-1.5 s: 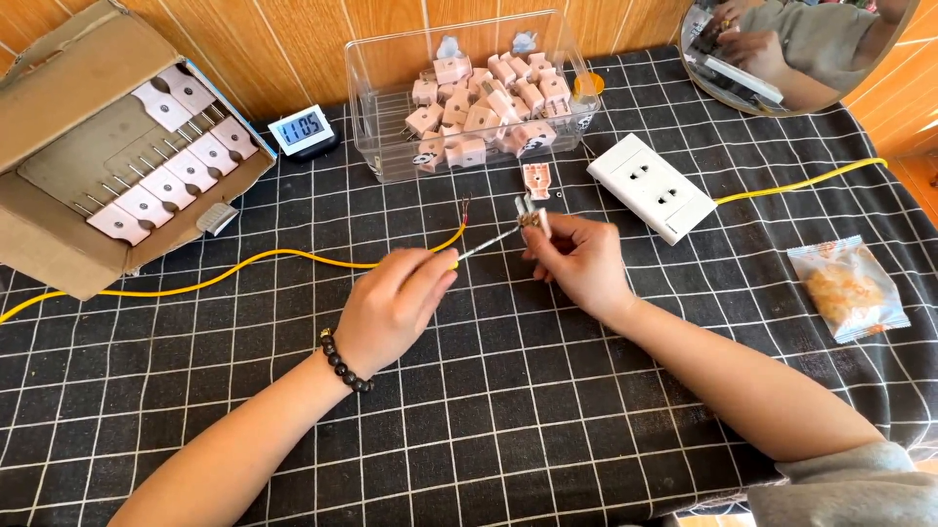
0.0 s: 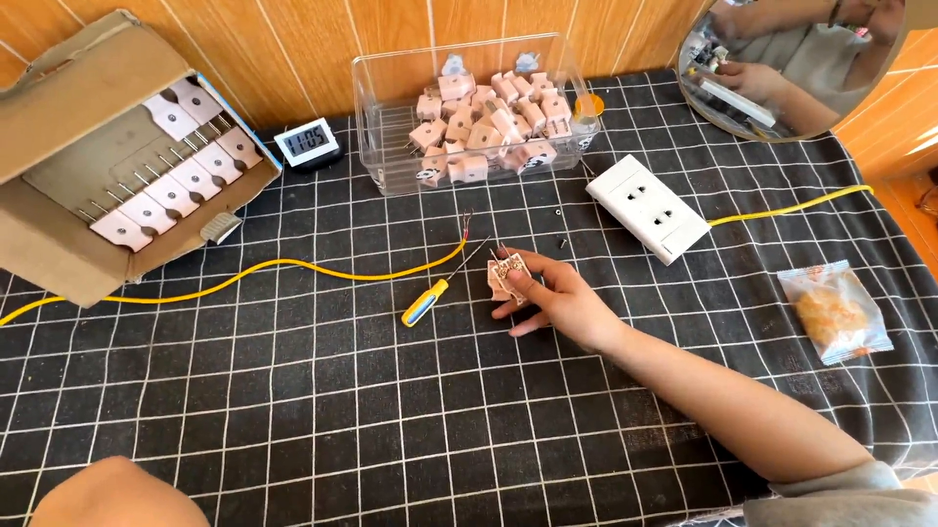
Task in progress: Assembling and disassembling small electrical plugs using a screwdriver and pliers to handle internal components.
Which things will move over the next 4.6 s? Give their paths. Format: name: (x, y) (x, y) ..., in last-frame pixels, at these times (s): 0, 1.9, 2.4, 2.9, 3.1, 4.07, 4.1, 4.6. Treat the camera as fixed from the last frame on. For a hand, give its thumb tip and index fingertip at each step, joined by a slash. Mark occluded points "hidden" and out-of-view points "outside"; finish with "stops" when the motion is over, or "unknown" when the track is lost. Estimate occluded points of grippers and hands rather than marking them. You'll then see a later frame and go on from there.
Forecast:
pink plug body with metal prongs: (513, 275) (525, 267) (534, 258) (528, 264) (526, 267) (506, 281) (506, 281) (531, 246)
pink plug cover half: (497, 280) (497, 268) (499, 263) (493, 266) (492, 274) (495, 286) (494, 286) (526, 247)
right hand: (510, 270)/(491, 275) (530, 261)/(499, 258) (542, 253)/(513, 264) (538, 253)/(515, 269) (535, 258)/(511, 272) (514, 273)/(485, 260) (513, 274)/(485, 261) (525, 260)/(529, 250)

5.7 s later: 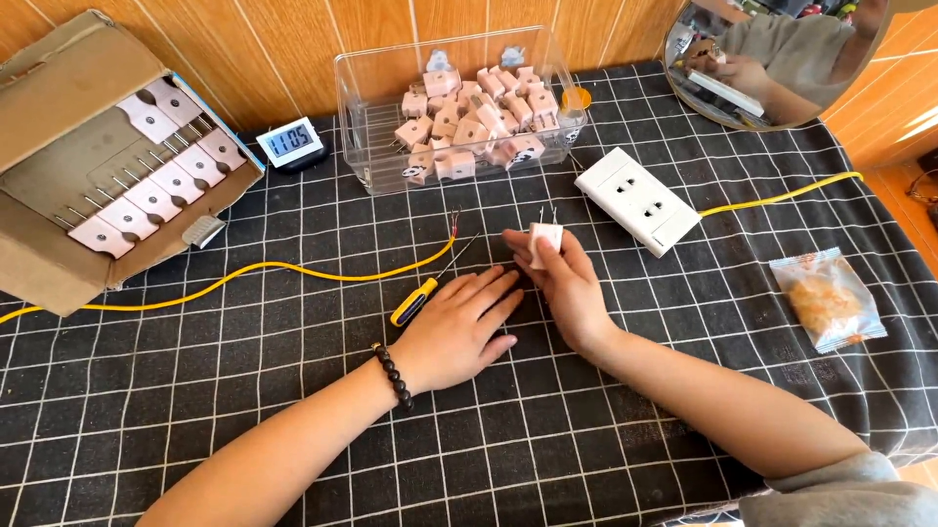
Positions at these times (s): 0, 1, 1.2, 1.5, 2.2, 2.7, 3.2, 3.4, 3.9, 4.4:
pink plug body with metal prongs: (545, 243) (521, 249) (514, 251) (513, 252) (493, 260) (489, 267) (464, 259) (464, 260) (480, 275) (488, 280)
pink plug cover half: (542, 244) (520, 251) (513, 253) (511, 254) (492, 262) (485, 268) (461, 260) (461, 262) (478, 276) (486, 281)
left hand: (511, 334)/(519, 295) (493, 316)/(503, 309) (496, 315)/(499, 311) (494, 311)/(493, 310) (480, 281)/(491, 272) (483, 282)/(475, 270) (469, 269)/(462, 245) (469, 268)/(461, 247) (487, 285)/(479, 261) (489, 290)/(483, 264)
right hand: (548, 240)/(529, 233) (516, 253)/(510, 243) (507, 258)/(504, 247) (504, 261)/(504, 251) (485, 284)/(485, 256) (488, 292)/(482, 264) (507, 276)/(496, 243) (501, 281)/(493, 274) (506, 281)/(503, 274) (496, 268)/(488, 278)

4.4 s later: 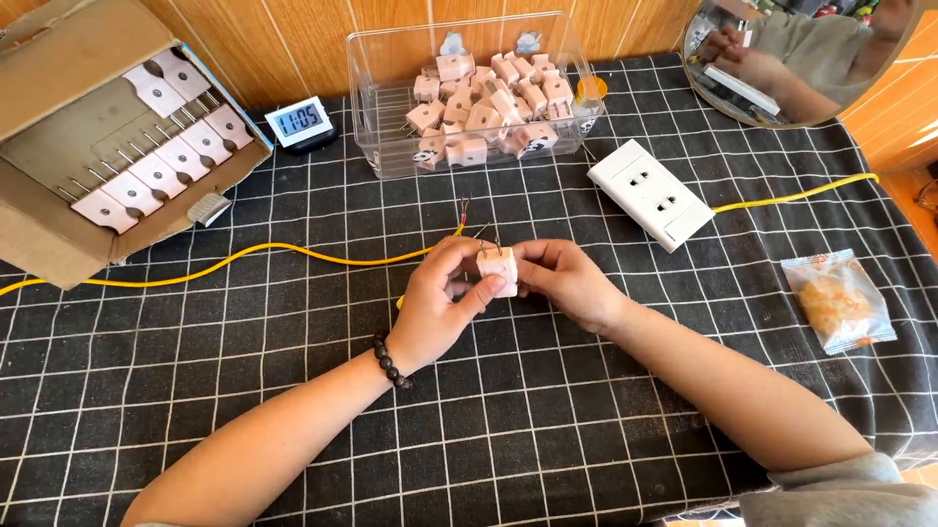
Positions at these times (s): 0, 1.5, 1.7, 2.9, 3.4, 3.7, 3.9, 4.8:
yellow-handled screwdriver: (402, 302) (400, 283) (446, 264) (467, 271) stops
pink plug body with metal prongs: (498, 271) (522, 231) stops
pink plug cover half: (497, 272) (522, 232) (520, 231) (514, 240) stops
left hand: (500, 281)/(494, 255) (434, 293)/(418, 292) (450, 282)/(445, 261) (468, 290)/(455, 270) (475, 285)/(458, 256) (469, 280)/(454, 262) (468, 279)/(465, 265) (470, 282)/(463, 264)
right hand: (507, 259)/(498, 269) (523, 250)/(520, 231) (523, 252)/(519, 232) (513, 258)/(522, 243) stops

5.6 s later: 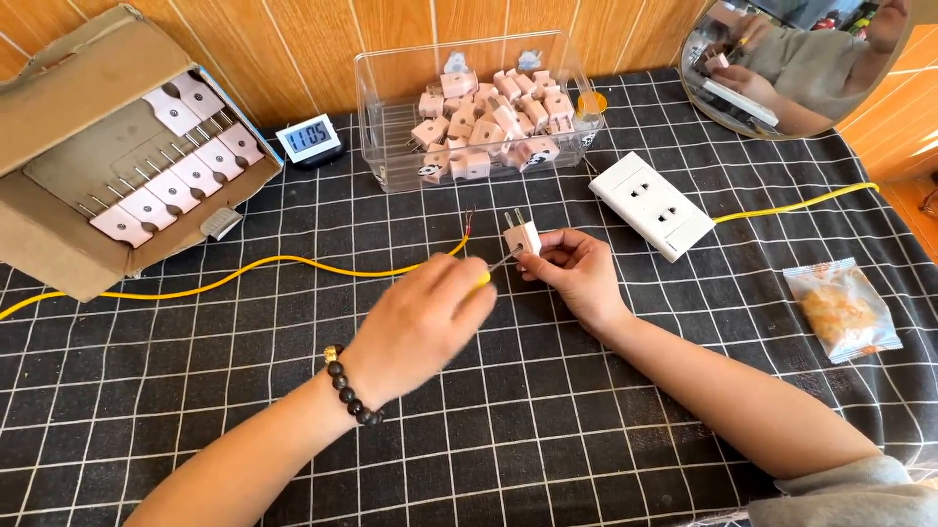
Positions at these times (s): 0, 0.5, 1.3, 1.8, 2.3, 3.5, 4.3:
yellow-handled screwdriver: (481, 278) (468, 269) (471, 276) (464, 267) (465, 269) (484, 276) (482, 291)
pink plug body with metal prongs: (523, 242) (524, 239) (529, 232) (534, 231) (559, 223) (550, 235) (548, 244)
pink plug cover half: (519, 243) (519, 240) (527, 233) (529, 232) (553, 226) (544, 238) (541, 247)
left hand: (488, 292)/(486, 274) (481, 286)/(470, 265) (470, 288)/(472, 271) (466, 272)/(468, 267) (476, 274)/(495, 262) (480, 292)/(485, 271) (482, 305)/(473, 303)
right hand: (517, 257)/(526, 246) (517, 256)/(528, 244) (526, 247)/(528, 237) (527, 249)/(536, 238) (547, 244)/(573, 230) (544, 256)/(564, 237) (538, 261)/(557, 246)

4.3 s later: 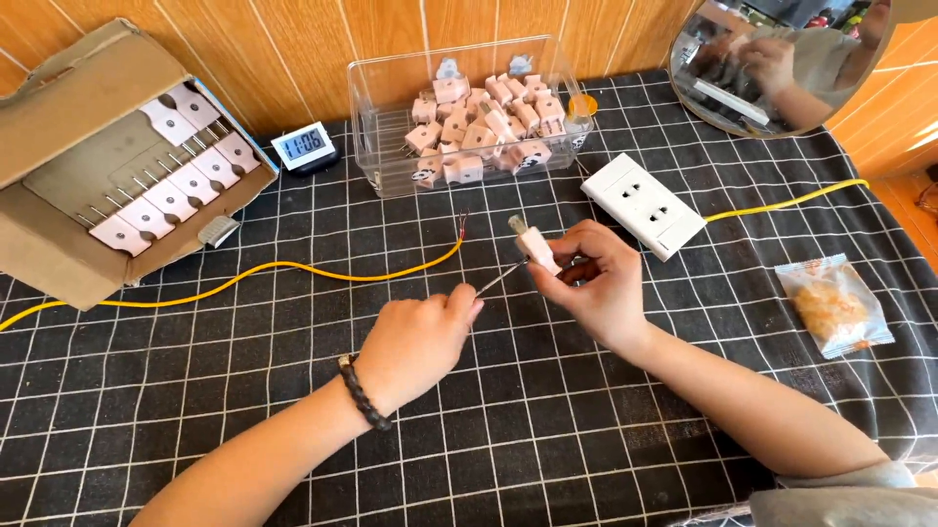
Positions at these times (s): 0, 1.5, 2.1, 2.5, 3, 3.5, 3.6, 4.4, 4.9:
yellow-handled screwdriver: (475, 296) (459, 294) (459, 294) (459, 294) (459, 294) (459, 294) (459, 294) (454, 271) (451, 257)
pink plug body with metal prongs: (536, 249) (150, 171) (149, 144) (146, 141) stops
pink plug cover half: (531, 252) (150, 171) (149, 144) (146, 141) stops
pink two-prong plug: (422, 136) (422, 136) (422, 136) (422, 136) (422, 136) (453, 176) (460, 185) (522, 266) (539, 226)
left hand: (475, 310)/(466, 308) (177, 177)/(148, 171) (137, 148)/(131, 136) (138, 149)/(128, 145) (295, 160)/(300, 140) (432, 130)/(421, 140) (429, 134)/(417, 137) (499, 289)/(500, 269) (436, 266)/(448, 248)
right hand: (529, 265)/(548, 250) (498, 299)/(490, 289) (500, 304)/(491, 297) (499, 305)/(490, 299) (496, 305)/(487, 299) (496, 304)/(486, 301) (496, 304)/(486, 301) (520, 272)/(497, 257) (557, 236)/(516, 210)

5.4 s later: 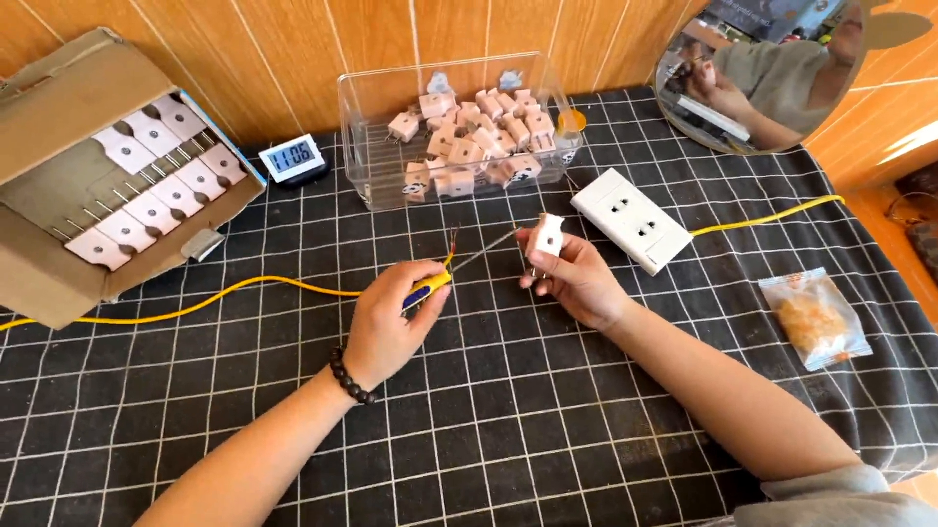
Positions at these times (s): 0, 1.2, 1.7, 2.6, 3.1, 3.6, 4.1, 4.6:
pink two-prong plug: (547, 240) (526, 236) (535, 230) (532, 240) stops
left hand: (446, 291)/(444, 268) (444, 286)/(464, 271) (450, 275)/(457, 250) (441, 264)/(444, 244) (442, 267)/(446, 241) (432, 259)/(440, 248) (443, 267)/(445, 247) (448, 274)/(449, 235)
right hand: (531, 255)/(519, 237) (545, 237)/(527, 226) (542, 239)/(538, 223) (538, 245)/(536, 228) stops

